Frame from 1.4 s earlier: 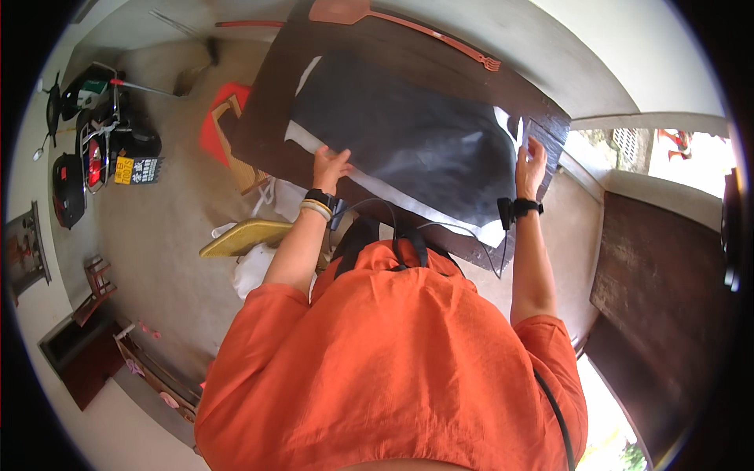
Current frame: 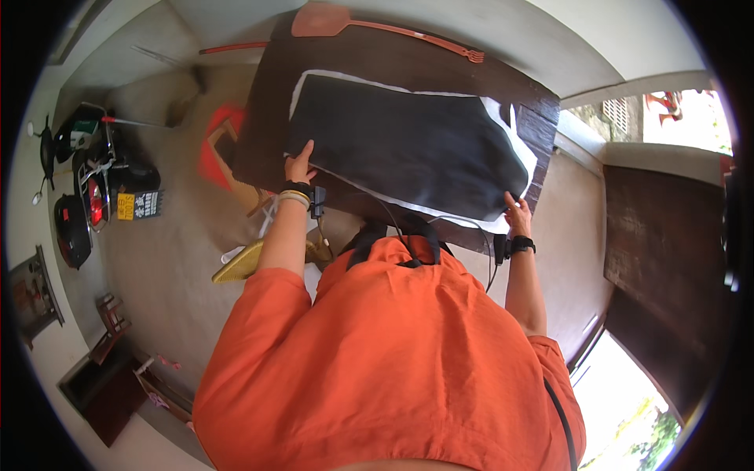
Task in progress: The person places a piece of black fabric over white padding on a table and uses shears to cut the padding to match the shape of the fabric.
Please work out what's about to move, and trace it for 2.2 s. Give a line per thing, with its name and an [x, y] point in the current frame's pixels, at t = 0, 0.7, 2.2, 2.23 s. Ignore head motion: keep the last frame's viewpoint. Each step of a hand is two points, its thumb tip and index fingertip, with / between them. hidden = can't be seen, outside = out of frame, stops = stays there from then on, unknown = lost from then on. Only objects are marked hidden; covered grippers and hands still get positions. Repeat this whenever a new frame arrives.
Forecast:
black fabric with white padding: [406, 146] [358, 132] stops
metal shears: [514, 127] [514, 127] [520, 152] [519, 151]
left hand: [313, 140]/[306, 147] [252, 146]/[239, 147] [406, 178]/[409, 150] [400, 174]/[400, 147]
right hand: [505, 192]/[510, 193] [454, 166]/[456, 166] [499, 173]/[507, 170] [499, 174]/[506, 171]

